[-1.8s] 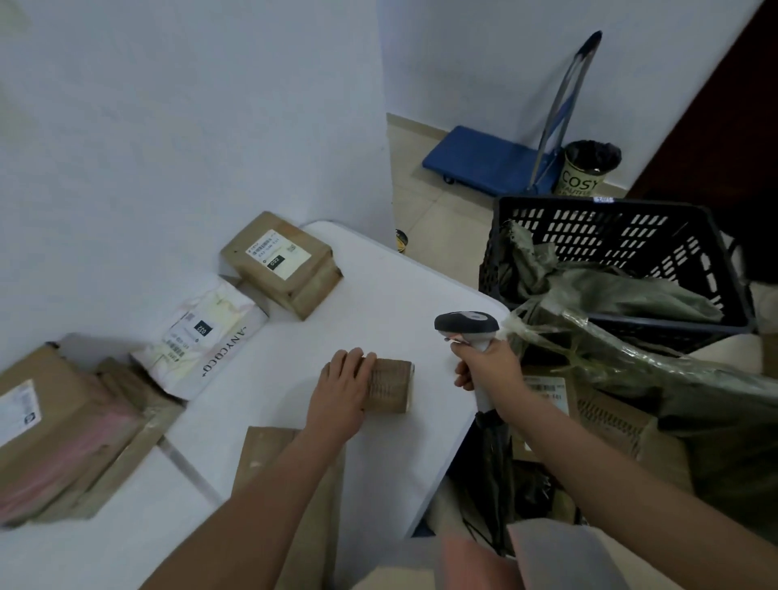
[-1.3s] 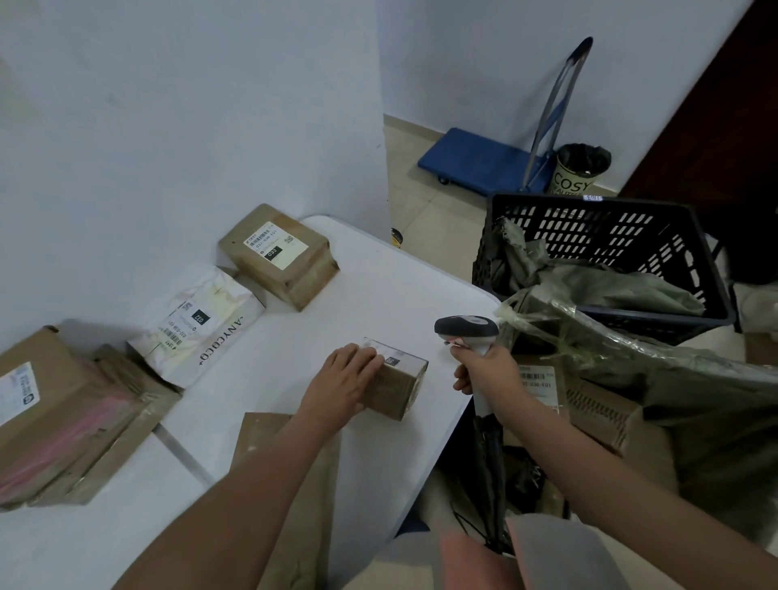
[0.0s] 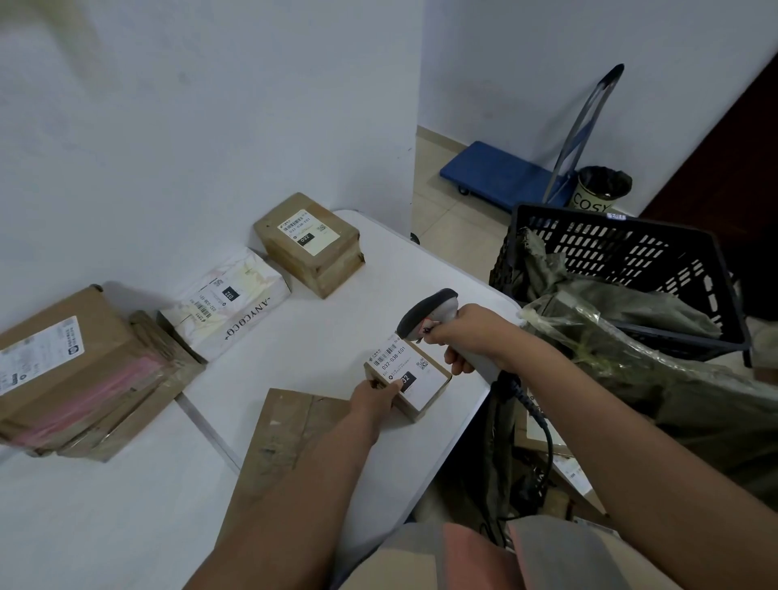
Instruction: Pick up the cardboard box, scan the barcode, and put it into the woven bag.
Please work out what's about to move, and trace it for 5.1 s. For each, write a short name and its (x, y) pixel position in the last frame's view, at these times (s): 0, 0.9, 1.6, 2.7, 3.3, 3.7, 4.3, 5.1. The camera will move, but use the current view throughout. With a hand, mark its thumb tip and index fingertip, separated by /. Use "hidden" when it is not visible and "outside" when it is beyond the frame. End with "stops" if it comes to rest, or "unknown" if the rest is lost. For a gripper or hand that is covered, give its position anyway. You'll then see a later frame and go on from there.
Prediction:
handheld barcode scanner: (432, 316) (453, 320) (599, 369) (711, 503) (689, 517) (678, 510) (647, 508) (587, 489)
small cardboard box: (407, 376) (400, 373) (437, 370) (552, 535) (556, 518) (541, 517) stops
green woven bag: (638, 420) (638, 420) (638, 420) (638, 420) (638, 420) (638, 420) (666, 442) (711, 546)
left hand: (400, 383)/(392, 386) (387, 376)/(370, 361) (449, 376)/(421, 341) (556, 491)/(510, 503) (570, 530)/(522, 500) (521, 538)/(506, 542) (529, 522)/(511, 526) (465, 512)/(437, 521)
right hand: (428, 339)/(436, 344) (448, 339)/(455, 346) (582, 380)/(586, 403) (697, 517)/(705, 541) (678, 531)/(687, 555) (667, 525)/(677, 550) (637, 522)/(642, 539) (570, 497)/(573, 527)

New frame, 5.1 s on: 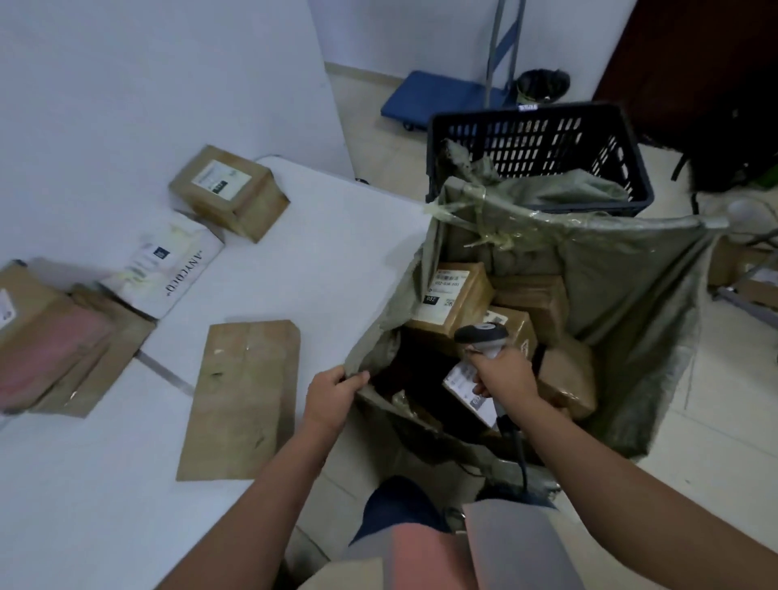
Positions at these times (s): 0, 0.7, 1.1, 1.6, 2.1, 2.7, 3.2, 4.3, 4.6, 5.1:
handheld barcode scanner: (483, 339) (462, 356) (462, 349) (453, 341) (391, 322) (318, 317) (293, 317) (268, 314) (261, 313) (260, 318)
long flat cardboard box: (242, 398) (242, 398) (242, 398) (242, 398) (242, 398) (250, 395) (241, 381) (254, 378) (252, 371) (247, 370)
green woven bag: (535, 335) (533, 327) (540, 327) (551, 325) (530, 309) stops
left hand: (371, 375)/(357, 393) (384, 418)/(374, 424) (394, 418)/(389, 418) (405, 413)/(399, 412) (322, 356)/(325, 340) (285, 395)/(214, 372) (240, 376)/(209, 354) (227, 369)/(222, 341) (215, 346)/(222, 333) (213, 336)/(221, 327)
right hand: (468, 349)/(475, 373) (447, 369)/(455, 390) (448, 364)/(456, 384) (440, 357)/(444, 375) (379, 339)/(389, 353) (308, 335)/(319, 347) (283, 336)/(294, 346) (261, 339)/(276, 351) (262, 338)/(270, 345) (266, 343)/(281, 352)

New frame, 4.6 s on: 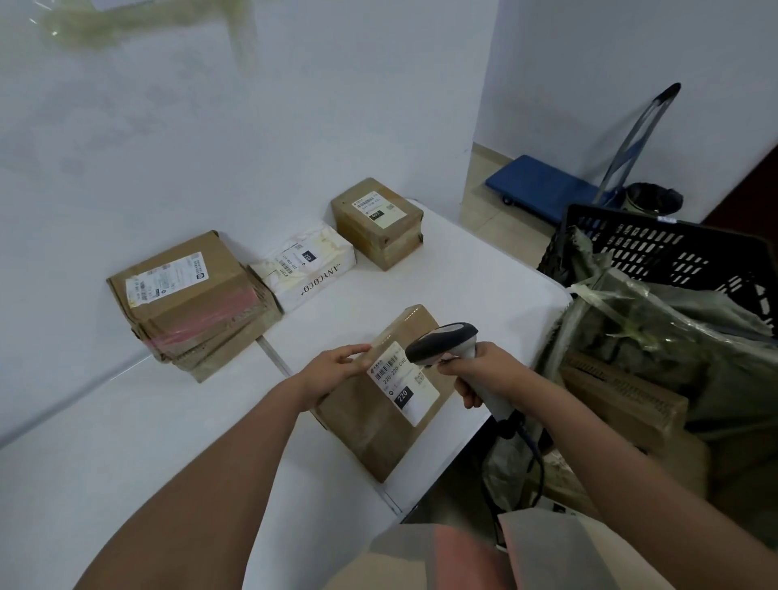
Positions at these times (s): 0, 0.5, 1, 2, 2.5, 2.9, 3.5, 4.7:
handheld barcode scanner: (445, 346) (446, 350) (444, 353) (746, 445) outside (748, 446) (722, 450) (674, 436)
long flat cardboard box: (387, 393) (385, 391) (385, 391) (634, 448) (628, 393) (635, 408) (622, 406) (622, 406)
green woven bag: (650, 408) (650, 408) (650, 408) (650, 408) (650, 408) (650, 408) (676, 433) (682, 446)
left hand: (373, 360)/(373, 348) (371, 349)/(373, 342) (374, 351)/(373, 344) (595, 400)/(598, 417) (588, 393)/(568, 398) (592, 418)/(589, 413) (552, 482)/(530, 483) (507, 466)/(494, 462)
right hand: (439, 369)/(445, 377) (444, 375)/(460, 388) (454, 379)/(468, 392) (730, 433)/(732, 466) (757, 440)/(762, 453) (730, 443)/(722, 458) (700, 448)/(702, 463) (653, 442)/(650, 451)

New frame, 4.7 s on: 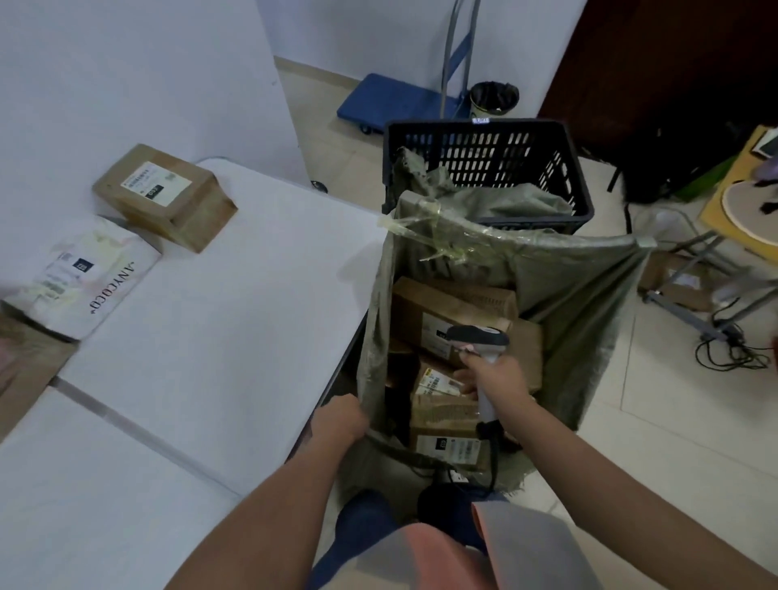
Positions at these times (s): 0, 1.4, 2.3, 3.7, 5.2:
handheld barcode scanner: (478, 341) (165, 215) (209, 270) (177, 277) (270, 286)
white ANYCOCO box: (84, 275) (96, 276) (222, 339) (228, 354) (215, 348)
green woven bag: (498, 341) (484, 318) stops
left hand: (358, 417)/(350, 416) (99, 307)/(70, 282) (186, 402)/(192, 379) (218, 368)/(211, 376) (264, 343)/(207, 321)
right hand: (462, 353)/(463, 360) (153, 236)/(164, 242) (199, 292)/(209, 299) (170, 303)/(190, 310) (257, 305)/(273, 317)

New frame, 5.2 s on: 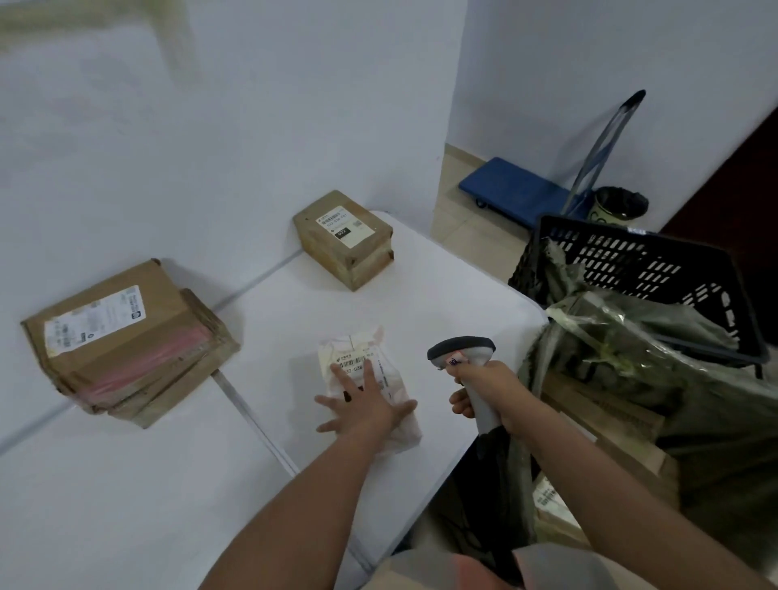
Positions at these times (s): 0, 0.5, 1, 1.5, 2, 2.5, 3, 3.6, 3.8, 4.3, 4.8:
handheld barcode scanner: (463, 354) (559, 392) (723, 461) outside outside outside outside (587, 344) (470, 304) (248, 248) (222, 260)
white ANYCOCO box: (368, 388) (409, 393) (659, 439) outside (745, 469) outside outside (707, 455) stops
cardboard box with pink tape: (114, 335) (114, 335) (114, 335) (114, 335) (114, 335) (114, 335) (114, 335) (114, 335) (114, 335) (151, 327) (152, 332)
left hand: (417, 398)/(365, 359) (435, 405)/(396, 359) (603, 495)/(605, 419) (719, 557)/(756, 516) (697, 512)/(715, 497) (683, 478)/(712, 478) (677, 483)/(722, 483) (449, 428)/(476, 418) (367, 412)/(388, 399) (124, 321)/(72, 293) (89, 344)/(105, 361)
right hand: (447, 368)/(457, 384) (540, 400)/(542, 424) (700, 455)/(701, 484) outside outside outside outside (563, 354)/(560, 372) (451, 321)/(451, 336) (238, 268)/(248, 283) (210, 278)/(223, 292)

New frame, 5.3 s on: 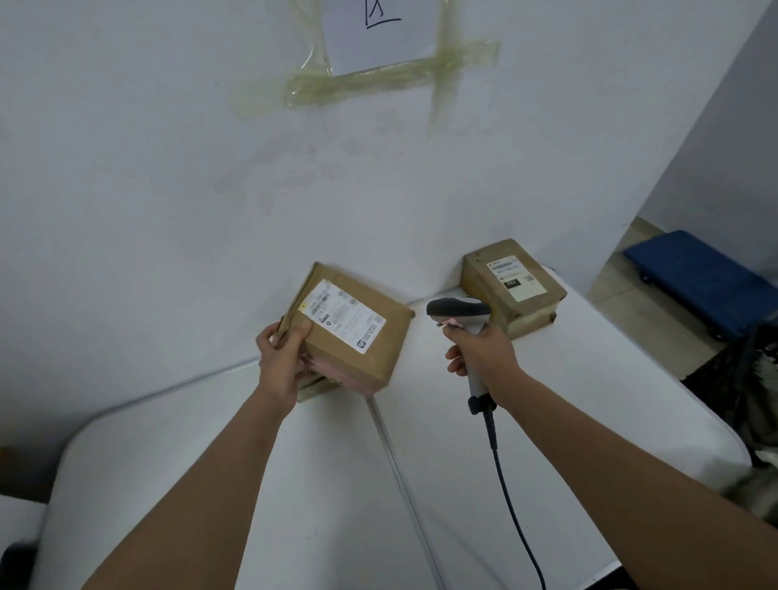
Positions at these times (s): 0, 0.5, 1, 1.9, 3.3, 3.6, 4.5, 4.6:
handheld barcode scanner: (459, 313) (578, 371) (690, 426) (708, 469) outside outside outside outside
cardboard box with pink tape: (345, 328) (458, 394) (522, 416) (541, 434) (635, 453) outside outside outside
left hand: (309, 322)/(287, 326) (448, 367)/(424, 343) (526, 392)/(495, 364) (543, 453)/(492, 414) (649, 477)/(596, 420) outside outside outside
right hand: (444, 327)/(449, 339) (558, 388)/(560, 404) (661, 441)/(666, 458) (669, 471)/(677, 497) outside outside outside outside

